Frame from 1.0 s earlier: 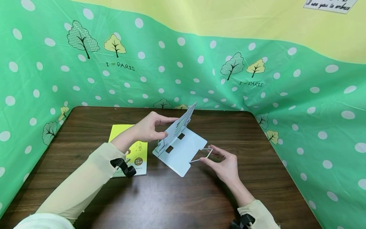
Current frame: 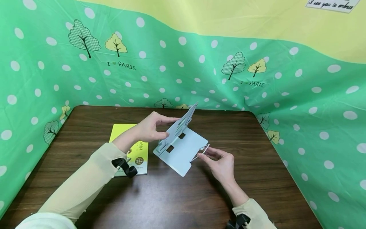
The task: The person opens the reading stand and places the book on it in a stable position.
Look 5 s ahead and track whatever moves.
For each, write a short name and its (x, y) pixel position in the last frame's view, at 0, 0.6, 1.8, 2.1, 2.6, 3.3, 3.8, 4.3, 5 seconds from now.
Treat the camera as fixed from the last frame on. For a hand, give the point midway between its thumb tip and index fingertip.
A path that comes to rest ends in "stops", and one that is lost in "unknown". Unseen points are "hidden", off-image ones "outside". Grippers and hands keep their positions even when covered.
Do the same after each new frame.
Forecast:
light blue folding reading stand: (180, 139) (180, 138) (183, 139) (184, 140) (185, 141) (186, 142) (187, 143) stops
left hand: (180, 127) (181, 128) (190, 137) (194, 141) (196, 144) (201, 151) (203, 154) (205, 157) (206, 158)
right hand: (207, 153) (202, 153) (197, 149) (197, 149) (196, 149) (199, 151) (199, 152) (202, 153) (202, 154)

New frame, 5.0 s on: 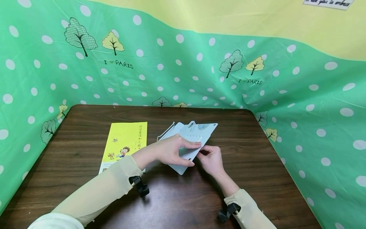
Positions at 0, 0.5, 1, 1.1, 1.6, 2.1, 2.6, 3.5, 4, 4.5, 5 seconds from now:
left hand: (203, 156) (202, 156) (199, 151) (198, 148) (196, 130) (200, 120) (205, 117) (214, 124) (213, 127) (210, 125) (207, 124)
right hand: (200, 152) (201, 153) (200, 155) (200, 156) (196, 161) (190, 166) (190, 163) (191, 163) (191, 163) (195, 164) (200, 165)

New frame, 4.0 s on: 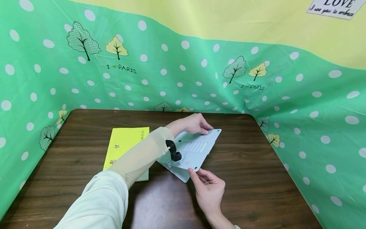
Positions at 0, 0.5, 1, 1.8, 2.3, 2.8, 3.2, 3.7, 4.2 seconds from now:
left hand: (217, 132) (214, 130) (210, 129) (203, 128) (200, 128) (198, 126) (198, 124) (193, 125) (187, 127)
right hand: (197, 170) (201, 171) (206, 172) (214, 169) (216, 168) (218, 166) (218, 164) (221, 161) (223, 156)

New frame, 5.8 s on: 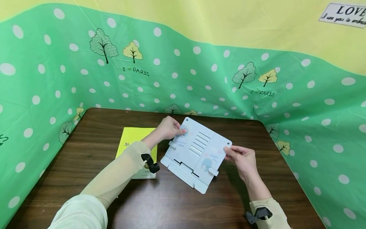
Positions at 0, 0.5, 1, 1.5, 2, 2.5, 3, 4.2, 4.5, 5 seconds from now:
left hand: (188, 132) (187, 133) (186, 134) (185, 136) (184, 137) (183, 137) (183, 138) (183, 137) (177, 135) (161, 138)
right hand: (230, 148) (230, 145) (230, 142) (230, 140) (229, 136) (228, 133) (227, 132) (228, 131) (230, 131) (214, 138)

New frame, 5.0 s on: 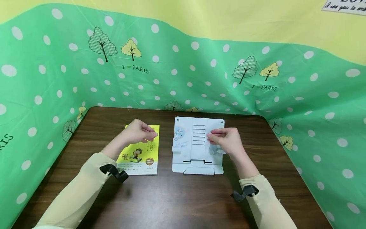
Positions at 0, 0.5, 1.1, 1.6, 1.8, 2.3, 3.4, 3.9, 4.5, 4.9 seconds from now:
left hand: (161, 135) (143, 137) (131, 142) (125, 144) (123, 145) (123, 147) (122, 148) (121, 147) (119, 144) (118, 144)
right hand: (215, 134) (193, 140) (174, 145) (162, 153) (160, 156) (160, 158) (157, 153) (155, 153) stops

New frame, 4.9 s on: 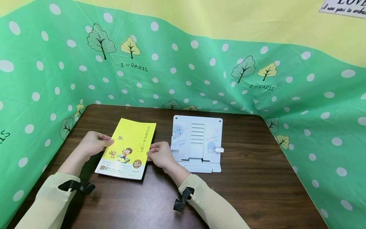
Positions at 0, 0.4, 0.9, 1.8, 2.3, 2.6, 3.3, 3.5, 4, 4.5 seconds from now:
left hand: (116, 142) (115, 139) (115, 135) (121, 127) (128, 121) (132, 119) (146, 114) (149, 113) (157, 112) (164, 111)
right hand: (152, 151) (152, 149) (155, 144) (167, 132) (174, 126) (179, 122) (189, 120) (193, 119) (200, 117) (206, 116)

